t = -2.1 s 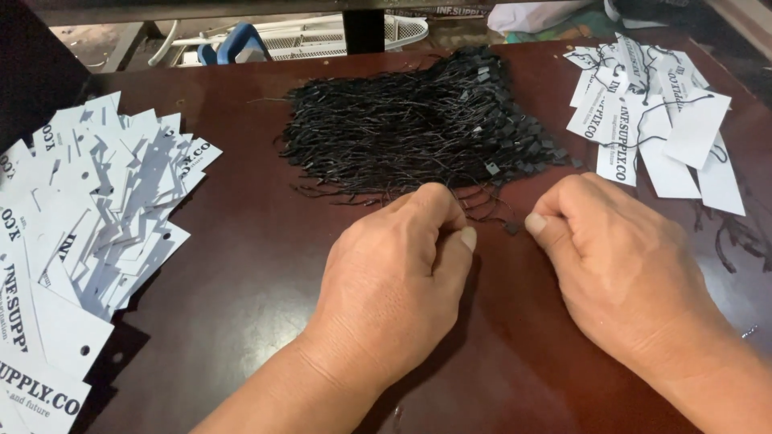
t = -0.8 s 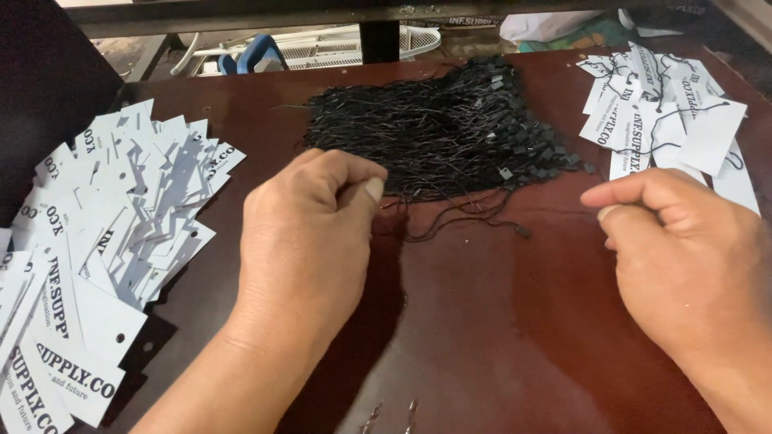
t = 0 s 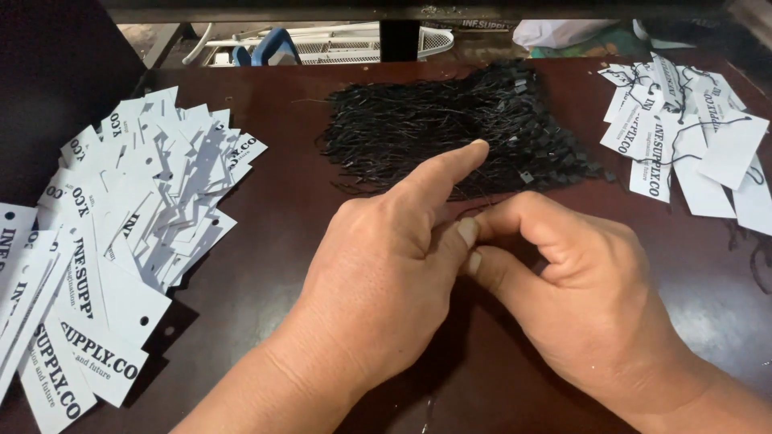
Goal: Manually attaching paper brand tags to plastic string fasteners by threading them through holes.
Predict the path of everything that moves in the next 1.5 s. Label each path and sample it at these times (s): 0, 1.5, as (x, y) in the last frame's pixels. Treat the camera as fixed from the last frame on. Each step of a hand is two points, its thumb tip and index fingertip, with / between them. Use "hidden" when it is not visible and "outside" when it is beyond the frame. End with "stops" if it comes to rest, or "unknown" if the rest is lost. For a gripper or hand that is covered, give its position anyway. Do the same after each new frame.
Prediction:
black string fastener: (473, 239) (529, 254)
left hand: (463, 228)/(478, 152) (91, 220)/(73, 212)
right hand: (473, 257)/(464, 244) (538, 190)/(536, 204)

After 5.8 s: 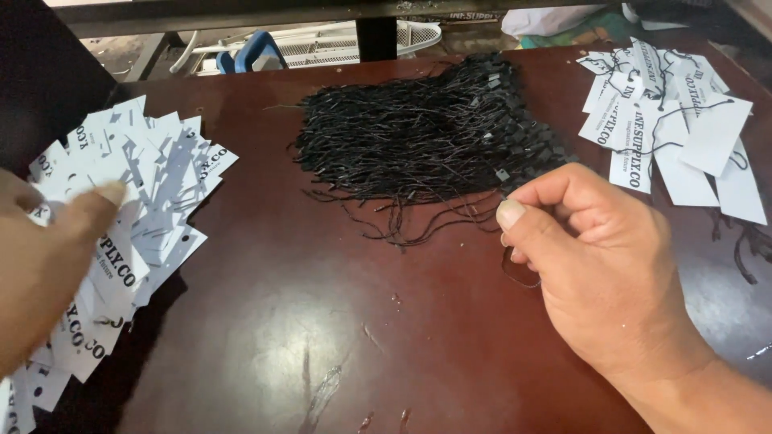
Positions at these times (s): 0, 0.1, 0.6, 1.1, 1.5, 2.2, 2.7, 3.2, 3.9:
white paper brand tag: hidden (102, 219) (53, 222) (42, 193) (106, 224) (302, 245) (524, 248) (514, 274) (511, 285)
black string fastener: (509, 265) (508, 265) (509, 265) (508, 265) (506, 263) (506, 263) (544, 249) stops
left hand: (121, 176)/(43, 199) (127, 191)/(48, 240) (62, 176)/(51, 183) (28, 133)/(52, 179) (94, 177)/(98, 162) (306, 213)/(322, 190) (520, 221)/(532, 191) (532, 219)/(542, 208) (526, 203)/(540, 217)
right hand: (511, 211)/(511, 227) (512, 212)/(509, 228) (514, 211)/(510, 228) (515, 211)/(511, 227) (516, 208)/(516, 222) (520, 202)/(520, 213) (553, 204)/(542, 219) (548, 213)/(542, 226) (531, 207)/(529, 231)

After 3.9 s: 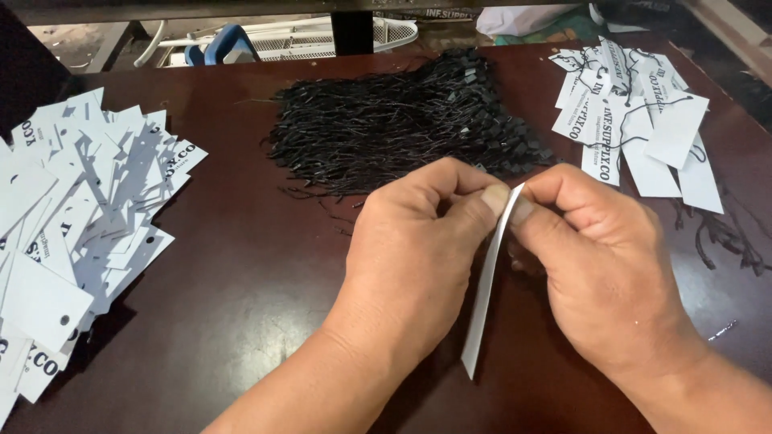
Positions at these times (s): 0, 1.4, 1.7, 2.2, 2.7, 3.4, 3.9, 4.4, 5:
white paper brand tag: (487, 280) (499, 261) (526, 257) (608, 215) (661, 138) (644, 147) stops
black string fastener: (516, 247) (445, 186) (467, 186) (494, 135) (618, 98) (630, 137) stops
black string fastener: hidden hidden hidden (460, 224) (460, 224) (460, 224) (460, 224) (448, 222) (523, 225)
left hand: (500, 197)/(514, 211) (376, 132)/(395, 129) (395, 120)/(404, 131) (349, 107)/(361, 114) (430, 133)/(436, 159) (300, 84)/(305, 97) (356, 102)/(368, 118) (411, 135)/(425, 156) (507, 211)/(509, 185)
right hand: (506, 201)/(504, 225) (493, 225)/(493, 211) (515, 227)/(512, 225) (619, 184)/(631, 157) (664, 157)/(683, 102) (690, 161)/(672, 117) (526, 232)/(523, 223) (503, 251)/(486, 225) (532, 225)/(539, 226)

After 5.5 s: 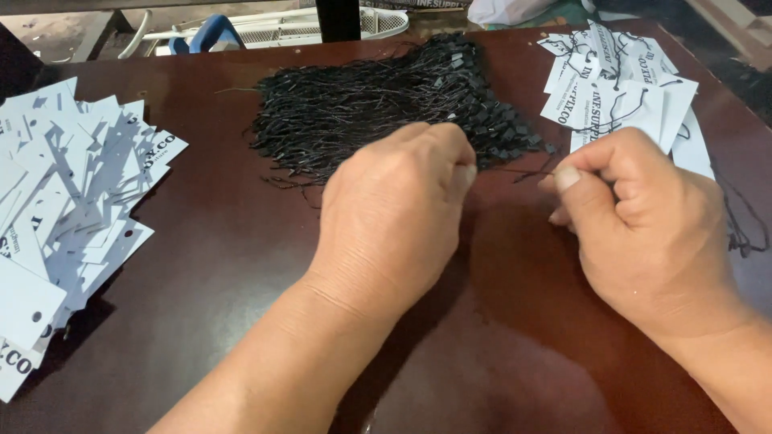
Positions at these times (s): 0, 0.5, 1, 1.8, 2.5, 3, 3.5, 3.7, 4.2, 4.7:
black string fastener: (509, 170) (501, 156) (501, 148) (504, 192) (500, 202) (475, 207) (475, 193) (475, 181) (468, 188) (464, 194)
left hand: (457, 170)/(458, 180) (387, 110)/(392, 124) (402, 98)/(390, 118) (489, 181)/(494, 183) (505, 186)/(473, 195) (465, 193)/(493, 173) (429, 155)/(444, 134) (314, 157)/(322, 134) outside unknown
right hand: (577, 173)/(571, 181) (612, 185)/(585, 183) (622, 179)/(591, 183) (530, 208)/(507, 188) (492, 214)/(489, 211) (476, 214)/(474, 206) (488, 202)/(488, 217) (490, 188)/(489, 202) (485, 198)/(489, 205) (480, 203)/(484, 214)

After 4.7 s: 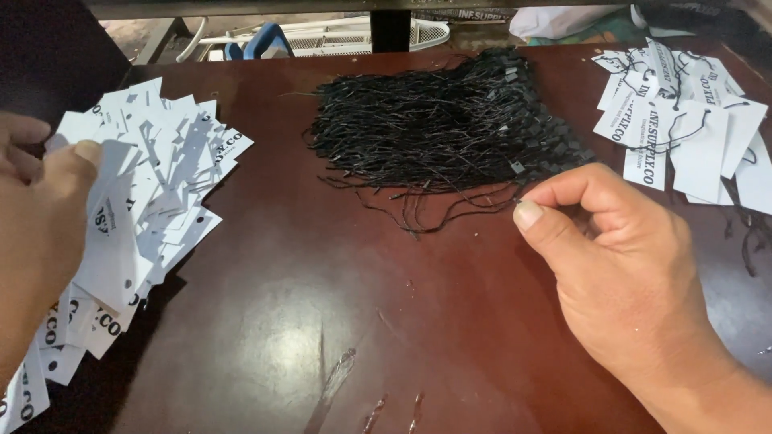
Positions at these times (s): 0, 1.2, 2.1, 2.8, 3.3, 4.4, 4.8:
white paper brand tag: hidden (459, 207) (500, 245) (488, 252) (488, 242) (500, 255) (502, 257)
black string fastener: (519, 203) (525, 208) (528, 205) (517, 218) (516, 219) (534, 205) (540, 205)
right hand: (527, 213)/(529, 224) (531, 209)/(535, 216) (537, 212)/(538, 219) (530, 222)/(530, 230) (528, 220)/(529, 230) (547, 216)/(539, 231) (552, 219)/(542, 240)

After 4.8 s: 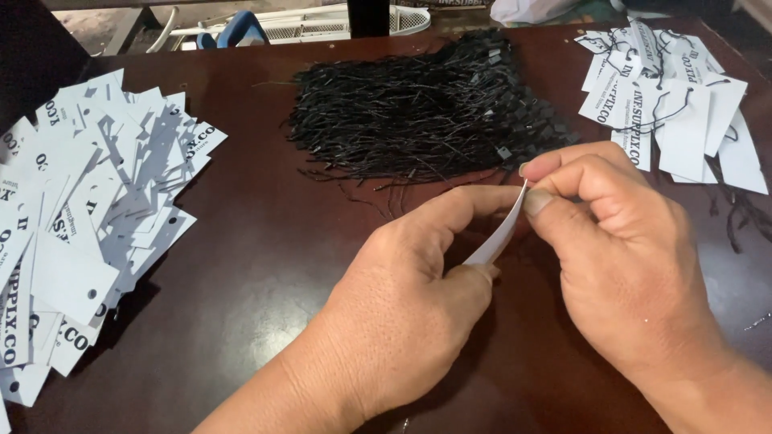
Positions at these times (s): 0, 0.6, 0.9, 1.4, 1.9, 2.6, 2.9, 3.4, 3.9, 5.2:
white paper brand tag: (491, 246) (476, 263) (470, 258) (475, 290) (566, 313) (516, 325) (546, 321) (594, 285) (688, 302) (704, 91)
black string fastener: (528, 189) (527, 188) (506, 207) hidden hidden (454, 196) (420, 185) (469, 174) (489, 194) hidden
left hand: (481, 274)/(535, 203) (471, 241)/(509, 202) (452, 242)/(498, 208) (488, 229)/(520, 216) (484, 223)/(475, 246) (403, 161)/(405, 181) (311, 126)/(306, 131) (301, 129)/(295, 134) (333, 148)/(333, 149) (424, 200)/(427, 220)
right hand: (540, 203)/(531, 226) (536, 191)/(535, 203) (524, 200)/(527, 213) (517, 208)/(520, 221) (509, 227)/(501, 238) (498, 257)/(474, 224) (529, 259)/(511, 238) (589, 217)/(586, 200) (624, 236)/(598, 226) unknown

